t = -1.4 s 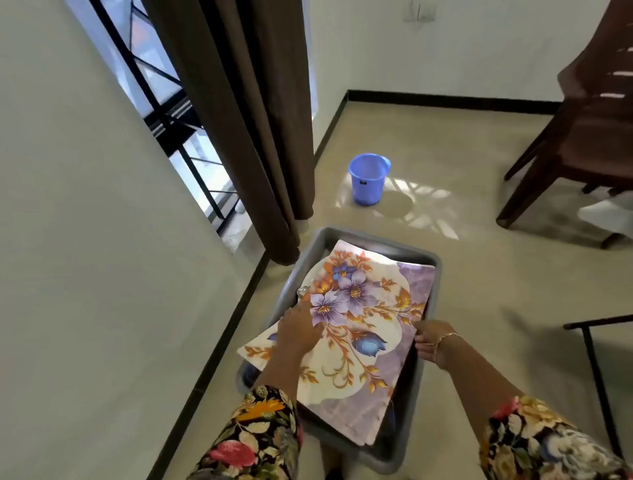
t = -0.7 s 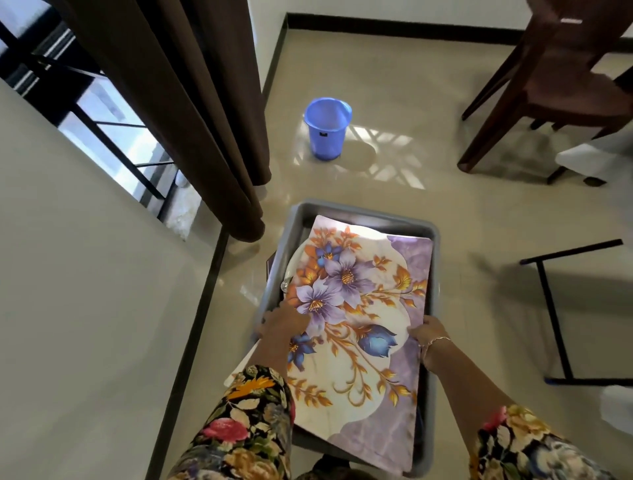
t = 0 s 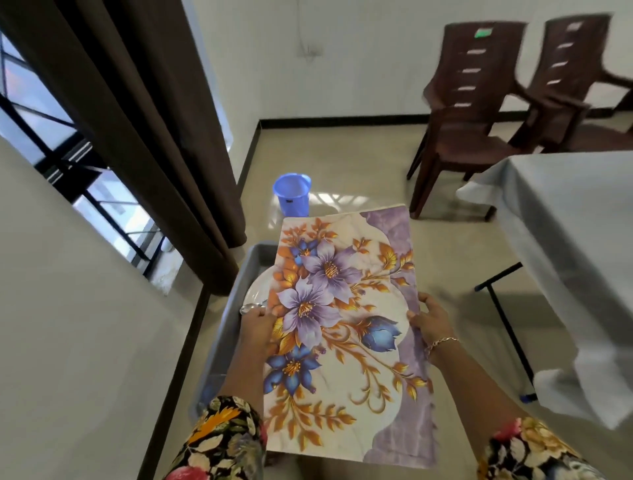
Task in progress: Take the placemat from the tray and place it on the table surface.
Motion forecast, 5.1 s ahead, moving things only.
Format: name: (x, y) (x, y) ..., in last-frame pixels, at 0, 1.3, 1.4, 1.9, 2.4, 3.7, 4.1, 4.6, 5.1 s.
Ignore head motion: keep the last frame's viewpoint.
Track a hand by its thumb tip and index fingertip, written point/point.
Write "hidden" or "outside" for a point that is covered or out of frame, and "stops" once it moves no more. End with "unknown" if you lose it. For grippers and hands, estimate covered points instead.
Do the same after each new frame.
floral placemat: (344, 327) outside outside outside outside outside outside outside outside
left hand: (277, 310)/(278, 316) outside outside outside (620, 259)/(628, 254) (615, 251)/(606, 249) (610, 228)/(593, 228) outside outside
right hand: (409, 312)/(408, 298) outside outside outside outside outside outside outside outside

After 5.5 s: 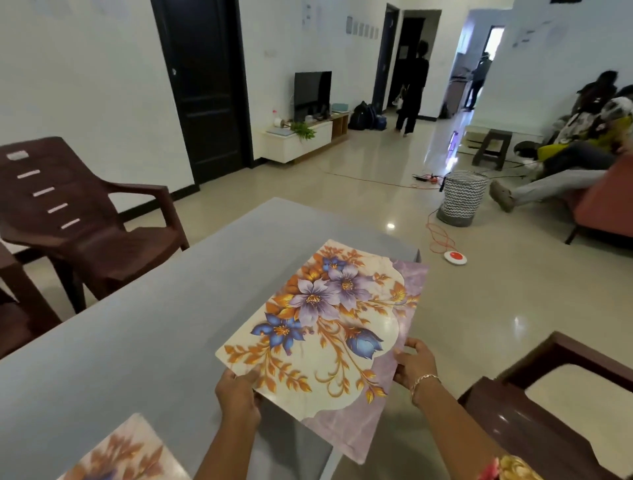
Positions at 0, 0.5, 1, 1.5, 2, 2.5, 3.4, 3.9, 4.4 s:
floral placemat: (331, 329) (323, 301) (319, 299) (325, 295) (324, 296) (314, 295) stops
floral placemat: (124, 457) (124, 457) (124, 457) (124, 457) (124, 457) (124, 457) outside outside outside
left hand: (260, 370)/(252, 360) (270, 320)/(262, 316) (330, 302)/(296, 307) (359, 303)/(302, 308) (348, 305)/(295, 314) (253, 405)/(203, 422) outside outside outside
right hand: (395, 356)/(397, 344) (371, 309)/(375, 305) (377, 286)/(373, 276) (386, 270)/(358, 270) (368, 297)/(359, 285) (274, 367)/(255, 355) outside/(168, 470) (177, 448)/(178, 435) (188, 415)/(188, 401)

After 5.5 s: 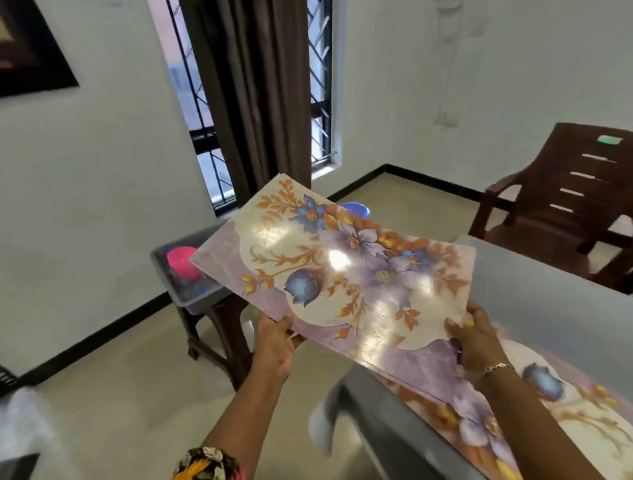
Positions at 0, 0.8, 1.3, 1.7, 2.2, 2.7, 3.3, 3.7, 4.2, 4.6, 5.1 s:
floral placemat: (344, 282) (320, 168) (395, 147) (446, 131) (532, 152) (608, 190) outside outside outside outside outside
left hand: (293, 310)/(289, 290) (305, 218)/(306, 210) (376, 192)/(380, 185) (428, 169)/(434, 162) (516, 181)/(525, 177) (601, 218)/(617, 221) outside outside outside outside outside
right hand: (446, 323)/(452, 305) (393, 251)/(409, 245) (448, 232)/(465, 229) (480, 208)/(494, 207) (533, 225)/(552, 228) (550, 251)/(560, 258) (530, 264)/(528, 271) (521, 280)/(514, 286) (516, 285)/(508, 283) (518, 284)/(513, 287) (549, 288)/(551, 290)

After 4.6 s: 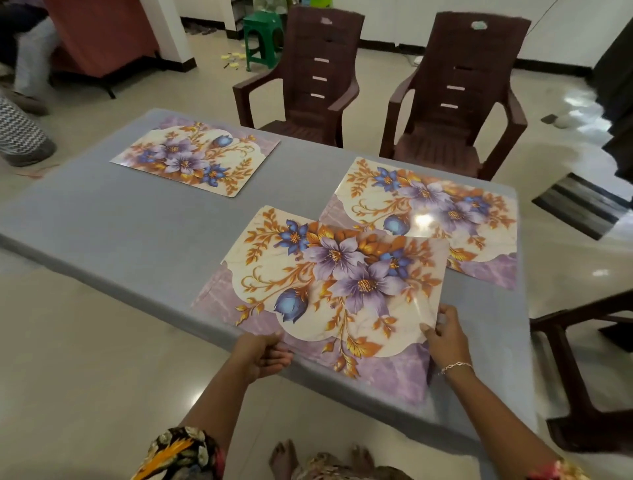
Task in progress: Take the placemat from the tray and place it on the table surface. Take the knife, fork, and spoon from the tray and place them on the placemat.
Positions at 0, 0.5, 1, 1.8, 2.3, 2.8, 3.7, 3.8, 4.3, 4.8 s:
floral placemat: (328, 294) (303, 274) (164, 248) (52, 190) (52, 200) (45, 200) (141, 199) hidden hidden hidden
left hand: (284, 336)/(286, 351) (251, 309)/(252, 304) (117, 287)/(114, 286) (16, 231)/(13, 223) (19, 239)/(20, 238) (27, 238)/(25, 253) (285, 350)/(263, 354) (329, 381)/(305, 385) (584, 466)/(581, 474) outside
right hand: (422, 325)/(430, 312) (398, 308)/(403, 292) (264, 276)/(276, 257) (155, 227)/(156, 212) (160, 242)/(153, 229) (143, 234)/(159, 231) (301, 439)/(310, 420) outside/(356, 470) outside outside

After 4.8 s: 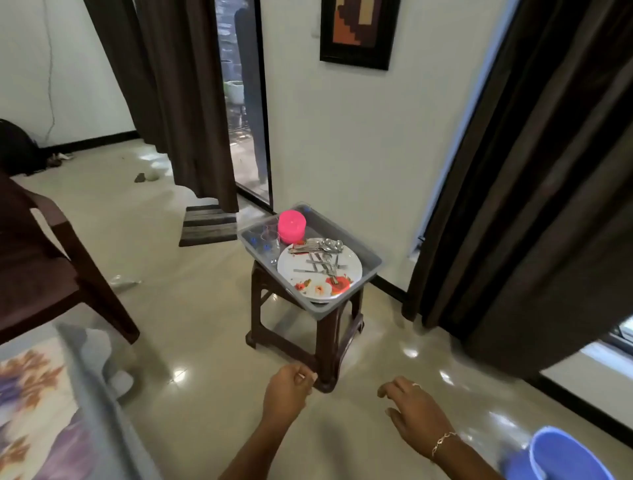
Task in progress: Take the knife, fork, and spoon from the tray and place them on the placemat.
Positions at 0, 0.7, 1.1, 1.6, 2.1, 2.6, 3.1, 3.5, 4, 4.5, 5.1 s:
pair of steel table knives: hidden hidden hidden (306, 242) (306, 242) (309, 248) (312, 254) (315, 259) (312, 259) (305, 248) (327, 234)
steel table knife: hidden hidden hidden hidden hidden hidden hidden (321, 251) (317, 252) (324, 249) (333, 246)
left hand: (311, 375)/(311, 382) (321, 263)/(319, 267) (299, 241)/(297, 244) (304, 250)/(303, 252) (307, 253)/(309, 254) (309, 257)/(309, 244) (301, 278)/(303, 265) (305, 263)/(306, 262) (305, 266)/(308, 268) (304, 257)/(296, 261) (322, 239)/(324, 242)
right hand: (386, 417)/(374, 397) (367, 269)/(360, 265) (339, 249)/(335, 248) (342, 252)/(339, 253) (332, 274)/(325, 261) (332, 260)/(324, 251) (330, 261)/(324, 251) (337, 255)/(332, 252) (332, 262)/(326, 254) (326, 255)/(329, 253) (344, 244)/(344, 242)

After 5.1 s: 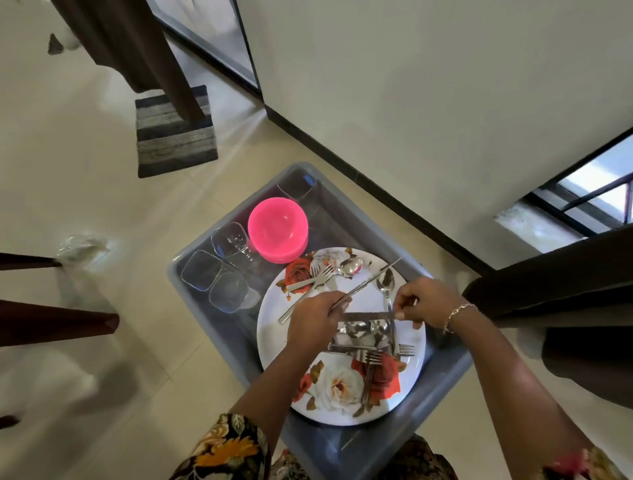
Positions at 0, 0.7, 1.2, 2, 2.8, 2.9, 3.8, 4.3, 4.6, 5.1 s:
pair of steel table knives: (354, 291) (299, 314) (293, 318) (307, 333) outside outside outside outside outside hidden
steel table knife: (368, 316) (323, 336) (329, 340) (382, 315) (256, 385) (214, 434) outside outside outside outside
left hand: (343, 298)/(347, 296) (297, 324)/(304, 344) (294, 330)/(303, 345) (310, 347)/(322, 358) outside outside outside outside outside unknown
right hand: (394, 313)/(396, 314) (340, 321)/(352, 313) (358, 319)/(364, 316) (380, 339)/(378, 337) (285, 400)/(274, 417) (247, 441)/(231, 471) outside outside outside outside

